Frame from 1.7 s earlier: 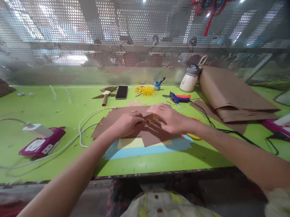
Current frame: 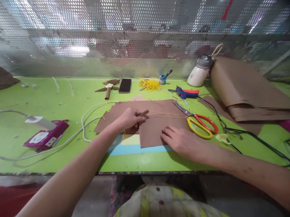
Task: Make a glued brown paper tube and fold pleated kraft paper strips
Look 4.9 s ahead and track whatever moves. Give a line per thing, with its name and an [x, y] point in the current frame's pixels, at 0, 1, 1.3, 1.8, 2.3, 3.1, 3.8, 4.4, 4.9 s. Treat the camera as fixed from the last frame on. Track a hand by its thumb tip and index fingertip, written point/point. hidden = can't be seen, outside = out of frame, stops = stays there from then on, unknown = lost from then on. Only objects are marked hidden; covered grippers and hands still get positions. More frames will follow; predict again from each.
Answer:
pleated brown paper strip: [144, 113] [147, 119] [150, 123] [149, 125] [149, 124] [149, 125] [148, 121] [146, 125] [146, 122]
yellow string: [164, 115] [170, 117] [169, 118] [156, 123] [155, 125] [171, 125] [158, 117] [166, 116] [171, 119]
left hand: [148, 119]/[147, 120] [148, 122]/[149, 120] [151, 129]/[153, 125] [146, 130]/[150, 126] [147, 129]/[148, 127] [147, 129]/[146, 130] [146, 126]/[148, 124] [146, 129]/[143, 130] [146, 126]/[145, 126]
right hand: [170, 141]/[165, 141] [169, 143]/[166, 143] [171, 144]/[166, 142] [160, 126]/[154, 118] [156, 128]/[156, 130] [195, 119]/[191, 118] [163, 117]/[162, 120] [182, 111]/[184, 115] [201, 103]/[197, 104]

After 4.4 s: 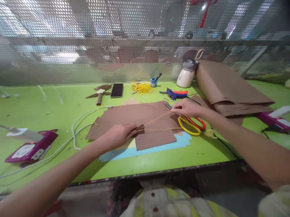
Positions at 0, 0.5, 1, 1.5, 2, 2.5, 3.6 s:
pleated brown paper strip: [139, 128] [139, 125] [138, 117] [148, 111] [152, 108] [153, 108] [155, 111]
yellow string: [159, 118] [162, 120] [158, 124] [106, 151] [101, 154] [97, 166] [93, 180]
left hand: [139, 132]/[136, 133] [138, 129]/[138, 129] [141, 122]/[137, 128] [149, 118]/[151, 114] [150, 113]/[148, 116] [153, 115]/[150, 117] [155, 117]/[152, 120]
right hand: [173, 111]/[175, 115] [189, 103]/[186, 104] [134, 152]/[130, 151] [121, 132]/[117, 138] [116, 126]/[113, 131] [104, 141]/[100, 147] [87, 168]/[83, 179]

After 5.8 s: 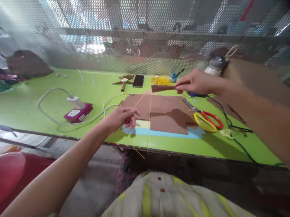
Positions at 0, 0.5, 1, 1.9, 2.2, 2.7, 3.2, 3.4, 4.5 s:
pleated brown paper strip: [163, 88] [164, 92] [156, 93] [158, 102] [160, 104] [161, 105] [162, 113] [159, 114] [159, 106]
yellow string: [140, 101] [140, 108] [141, 115] [176, 102] [178, 103] [139, 129] [141, 133] [175, 113] [179, 110]
right hand: [177, 90]/[177, 93] [181, 90]/[179, 95] [174, 95]/[173, 99] [189, 102]/[188, 107] [190, 104]/[192, 109] [187, 110]/[184, 107] [179, 131]/[175, 131] [180, 129]/[177, 132] [201, 88]/[200, 87]

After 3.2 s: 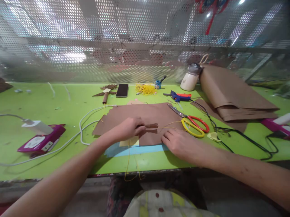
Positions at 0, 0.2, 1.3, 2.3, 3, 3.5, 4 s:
pleated brown paper strip: [150, 126] [147, 127] [147, 118] stops
yellow string: [129, 154] [164, 124] [167, 120] stops
red and yellow scissors: [190, 122] [190, 122] [190, 122] [271, 127] [162, 100] stops
blue hot glue gun: [176, 96] [176, 96] [176, 96] [176, 96] [176, 96] [176, 96] [181, 91]
left hand: [146, 128]/[144, 131] [144, 128]/[147, 129] [146, 122]/[143, 124] [146, 120]/[142, 124] [145, 121]/[142, 123] [145, 120]/[142, 124] [146, 120]/[146, 123]
right hand: [171, 143]/[167, 144] [172, 141]/[169, 144] [185, 95]/[184, 94] [288, 115]/[275, 110] [164, 102]/[163, 99] [166, 101]/[166, 98] [180, 92]/[181, 90]

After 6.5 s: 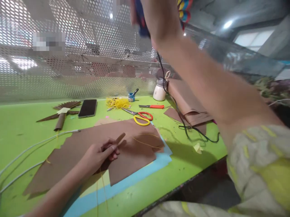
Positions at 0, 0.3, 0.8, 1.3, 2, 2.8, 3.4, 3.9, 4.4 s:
pleated brown paper strip: [119, 139] [121, 138] [120, 138] [118, 137] [119, 137] [118, 138] [119, 139] [121, 138] [127, 141]
yellow string: [146, 140] [144, 139] [138, 141] [141, 138] [142, 137] [143, 137] [143, 139] [143, 141] [148, 145]
blue hot glue gun: [157, 115] [163, 117] [157, 133] [161, 117] [156, 126] stops
black power cord: [206, 140] [213, 141] [204, 132] [200, 146] [185, 128] [183, 121] [185, 128] [186, 132] [186, 132]

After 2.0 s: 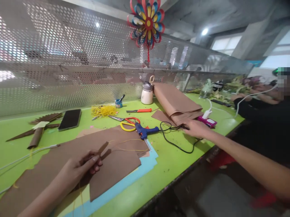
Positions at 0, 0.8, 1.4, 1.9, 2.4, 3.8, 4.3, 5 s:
pleated brown paper strip: [102, 148] [102, 149] [101, 151] [103, 149] [110, 152] stops
yellow string: [128, 145] [128, 145] [128, 147] [128, 149] [131, 152] outside [80, 216] outside
blue hot glue gun: [144, 131] [144, 131] [144, 131] [144, 131] [145, 131] [140, 138] [142, 146] [140, 147]
black power cord: [172, 130] [170, 123] [171, 131] [172, 134] stops
left hand: [100, 157]/[101, 159] [100, 156]/[100, 158] [101, 158]/[101, 159] [103, 154]/[99, 160] [105, 159]/[102, 165] [107, 154]/[105, 164] stops
right hand: [182, 130]/[181, 127] [175, 119]/[176, 116] [160, 119]/[161, 117] unknown

